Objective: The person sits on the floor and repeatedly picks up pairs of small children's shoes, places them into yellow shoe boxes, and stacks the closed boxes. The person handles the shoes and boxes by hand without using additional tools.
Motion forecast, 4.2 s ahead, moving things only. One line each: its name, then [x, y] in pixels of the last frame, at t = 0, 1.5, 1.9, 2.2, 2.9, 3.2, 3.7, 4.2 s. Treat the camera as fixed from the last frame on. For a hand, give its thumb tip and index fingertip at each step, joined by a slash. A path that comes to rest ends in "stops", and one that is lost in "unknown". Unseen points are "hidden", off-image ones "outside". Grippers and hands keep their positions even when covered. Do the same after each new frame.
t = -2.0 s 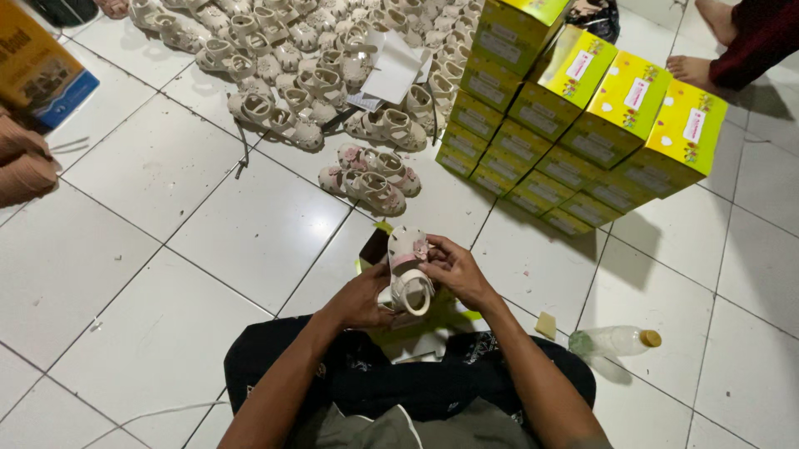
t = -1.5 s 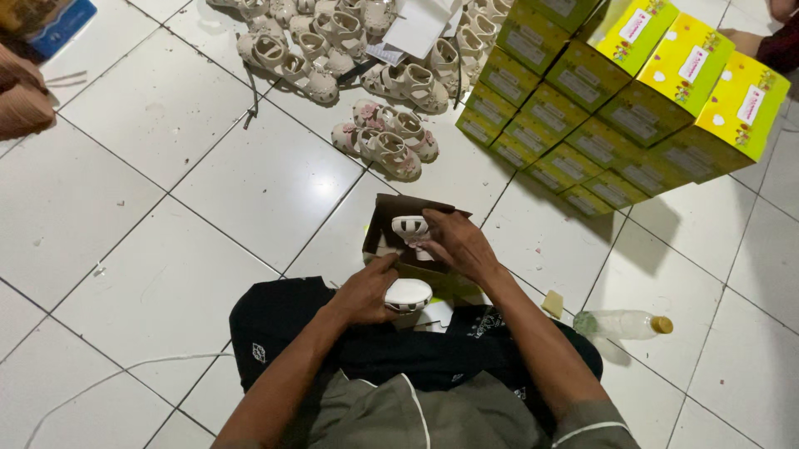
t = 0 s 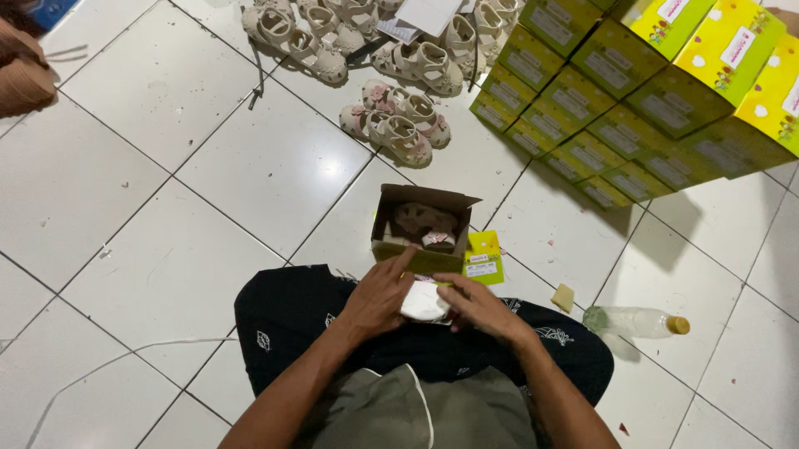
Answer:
white child's sandal with pink flower: [424, 301] [412, 226] [413, 225] [408, 232] [412, 272] stops
yellow-green shoe box: [421, 232] [415, 226] [416, 225] [415, 224] [406, 229] [401, 275] [409, 286] [412, 285]
left hand: [404, 313]/[410, 278] [408, 249]/[374, 233] [409, 246]/[374, 232] [410, 247]/[374, 231] [402, 230]/[382, 219] [407, 251]/[415, 240] [400, 274]/[405, 262] [374, 283]/[392, 260]
right hand: [441, 290]/[435, 280] [449, 224]/[450, 228] [444, 225]/[446, 236] [434, 235]/[444, 227] [458, 223]/[458, 225] [487, 262]/[479, 262] [441, 272]/[442, 260] [446, 285]/[440, 268]

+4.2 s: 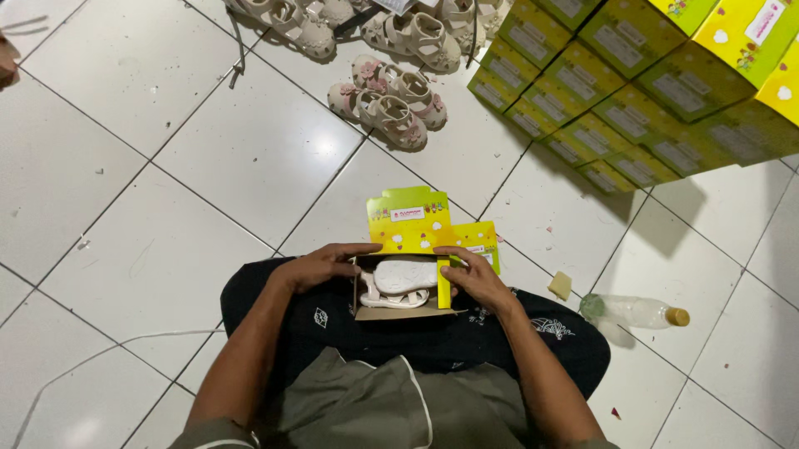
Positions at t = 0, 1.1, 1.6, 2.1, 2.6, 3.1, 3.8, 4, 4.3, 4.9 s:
yellow-green shoe box: [403, 286] [407, 297] [406, 294] [409, 285] [414, 244] [412, 238] [409, 236] [407, 240] [403, 265] [471, 245]
left hand: [367, 272]/[386, 248] [378, 266]/[385, 261] [377, 259]/[387, 258] [394, 266]/[398, 253] [401, 243]/[398, 228] [397, 245]/[395, 240] [394, 232]/[391, 231] [390, 229]/[388, 227] [388, 241]/[384, 243] [428, 223]/[409, 189]
right hand: [442, 272]/[435, 255] [444, 283]/[441, 270] [431, 284]/[433, 268] [427, 271]/[426, 256] [428, 243]/[430, 229] [434, 249]/[433, 243] [429, 239]/[431, 233] [421, 238]/[429, 230] [416, 257]/[419, 244] [471, 243]/[472, 210]

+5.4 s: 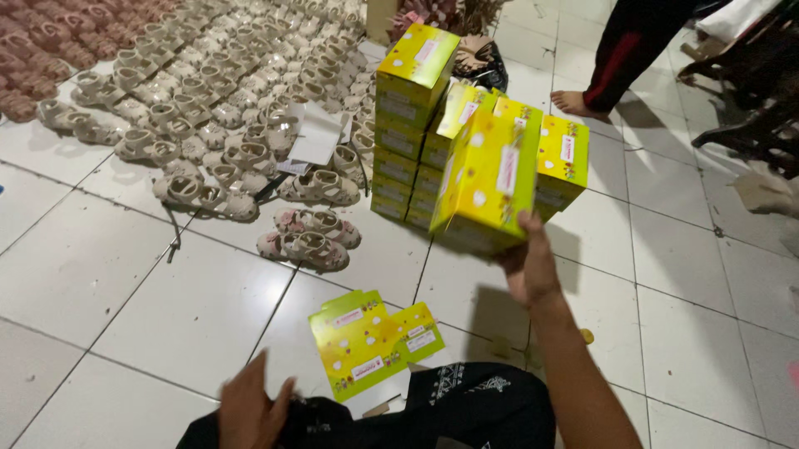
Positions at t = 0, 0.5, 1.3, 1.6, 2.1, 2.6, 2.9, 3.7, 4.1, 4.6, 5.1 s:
yellow-green shoe box: [489, 177] [482, 89] [420, 124] stops
yellow-green folding shoe box: [370, 343] [370, 343] [370, 343] [369, 336] [352, 333] [349, 322] [351, 345] [362, 345] [361, 355] [361, 350] [369, 344]
left hand: [291, 378]/[263, 348] [253, 371]/[226, 368] [315, 390]/[303, 383] [345, 365]/[327, 357] [324, 353]/[309, 331] [349, 333]/[332, 310] [338, 326]/[316, 294] [331, 354]/[320, 332] [317, 336]/[319, 319] [351, 352]/[325, 315] [359, 355]/[320, 322]
right hand: [518, 214]/[504, 202] [501, 110]/[497, 116] [432, 314]/[441, 308] [412, 340]/[429, 321] [381, 391]/[365, 344] [376, 337]/[370, 317] [374, 333]/[368, 307] [386, 331]/[345, 317] [394, 338]/[348, 327] [384, 324]/[352, 307] [374, 349]/[400, 302]

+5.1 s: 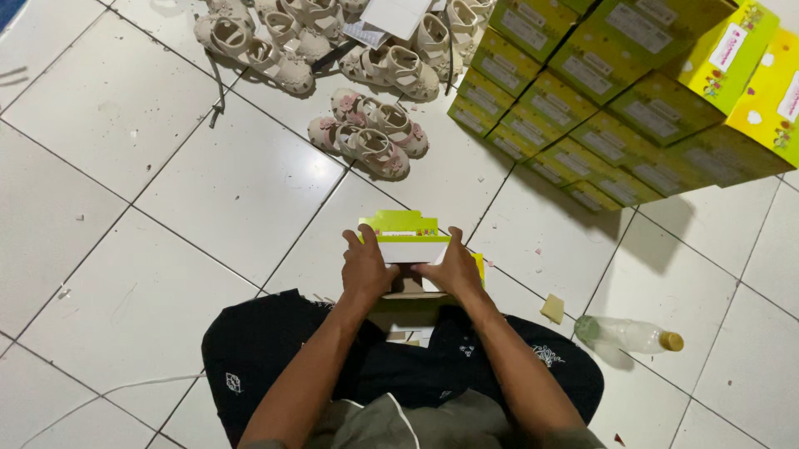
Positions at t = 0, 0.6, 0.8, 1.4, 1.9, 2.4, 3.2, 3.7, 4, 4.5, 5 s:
yellow-green folding shoe box: [411, 268] [405, 271] [406, 271] [388, 228] [373, 272] [420, 314] [384, 261] [398, 260] [396, 268] [388, 267] [366, 255]
white child's sandal with pink flower: [331, 135] [331, 135] [331, 135] [331, 135] [331, 135] [331, 135] [331, 135] [331, 135] [331, 135] [342, 135] [364, 223]
white child's sandal with pink flower: [380, 155] [380, 155] [380, 155] [380, 155] [380, 155] [380, 155] [380, 155] [380, 155] [380, 155] [380, 154] [395, 303]
left hand: [396, 271]/[363, 228] [394, 264]/[359, 228] [395, 270]/[366, 232] [361, 250]/[367, 226] [320, 296]/[353, 277] [351, 331]/[378, 281] [379, 298]/[380, 261] [385, 314]/[392, 295] [393, 312]/[394, 292] [402, 313]/[398, 286] [368, 265]/[383, 233]
right hand: [414, 270]/[452, 227] [422, 270]/[441, 248] [419, 271]/[442, 250] [552, 288]/[508, 263] [490, 290]/[441, 254] [531, 303]/[420, 285] [405, 277]/[411, 243] [425, 186]/[430, 199] [401, 166]/[402, 153] [390, 161]/[398, 160] [420, 298]/[423, 279]

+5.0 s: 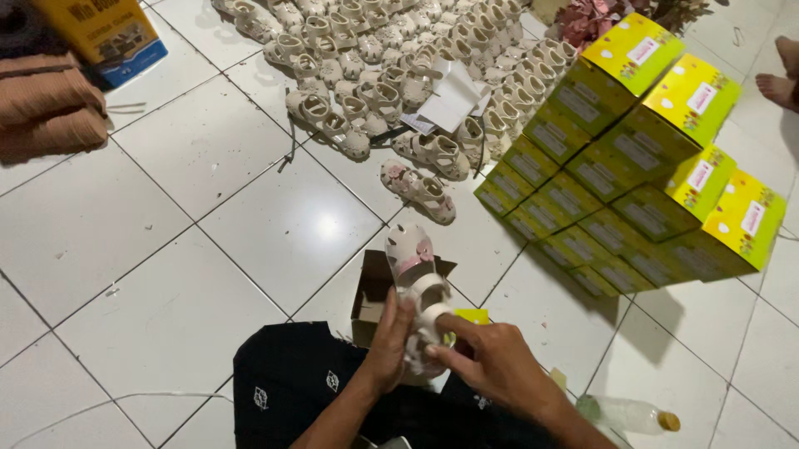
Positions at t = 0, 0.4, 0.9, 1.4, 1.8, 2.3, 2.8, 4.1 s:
white child's sandal with pink flower: [413, 262] [422, 343] [425, 377] [391, 363] [369, 359] [323, 351] [351, 303] [368, 223]
white child's sandal with pink flower: [427, 337] [409, 434] [378, 407] [331, 366] [306, 364] [276, 372] [303, 316] [305, 252]
white child's sandal with pink flower: [433, 201] [433, 201] [433, 201] [433, 201] [433, 201] [433, 201] [433, 201] [422, 220]
left hand: [404, 302]/[413, 280] [404, 376]/[421, 372] [335, 376]/[368, 382] [303, 361]/[347, 348] [281, 365]/[320, 346] [254, 381]/[285, 361] [274, 321]/[305, 309] [345, 256]/[355, 249]
right hand: [445, 340]/[447, 325] [434, 340]/[437, 310] [433, 361]/[421, 336] [410, 351]/[403, 326] [389, 345]/[383, 318] [347, 347]/[345, 312] [369, 300]/[374, 260] [449, 227]/[437, 218]

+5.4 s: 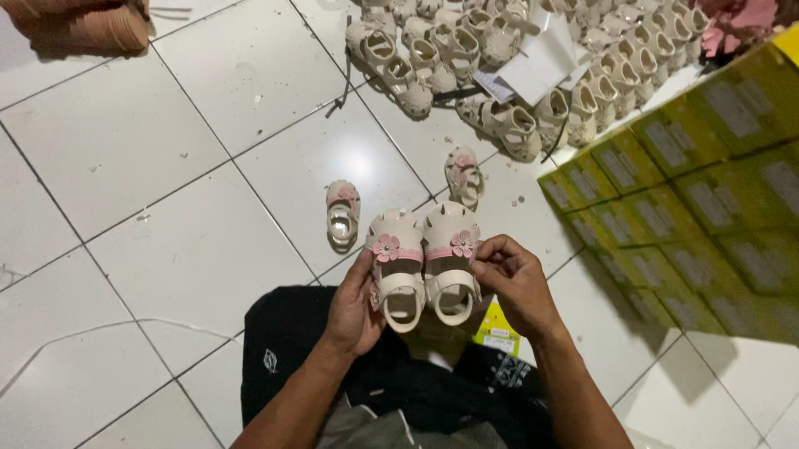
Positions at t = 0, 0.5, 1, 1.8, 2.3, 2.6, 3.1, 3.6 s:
yellow-green folding shoe box: [443, 334] [443, 334] [443, 334] [443, 281] [433, 280] [427, 272] [429, 282] [424, 297]
white child's sandal with pink flower: [397, 267] [402, 326] [399, 333] [431, 288] [418, 286] [407, 278] stops
white child's sandal with pink flower: [452, 261] [443, 280] [433, 273] [427, 263] stops
left hand: [363, 253]/[398, 247] [412, 314]/[409, 286] [414, 332]/[415, 303] [387, 291]/[380, 272] [382, 298]/[374, 275] [374, 290]/[367, 265] [376, 266]/[379, 244] [393, 270]/[401, 256]
right hand: [473, 268]/[478, 263] [454, 290]/[467, 278] [451, 284]/[452, 271] [452, 288]/[450, 272] [438, 284]/[434, 275] [428, 276]/[426, 262] [449, 271]/[463, 250] [499, 296]/[498, 274]

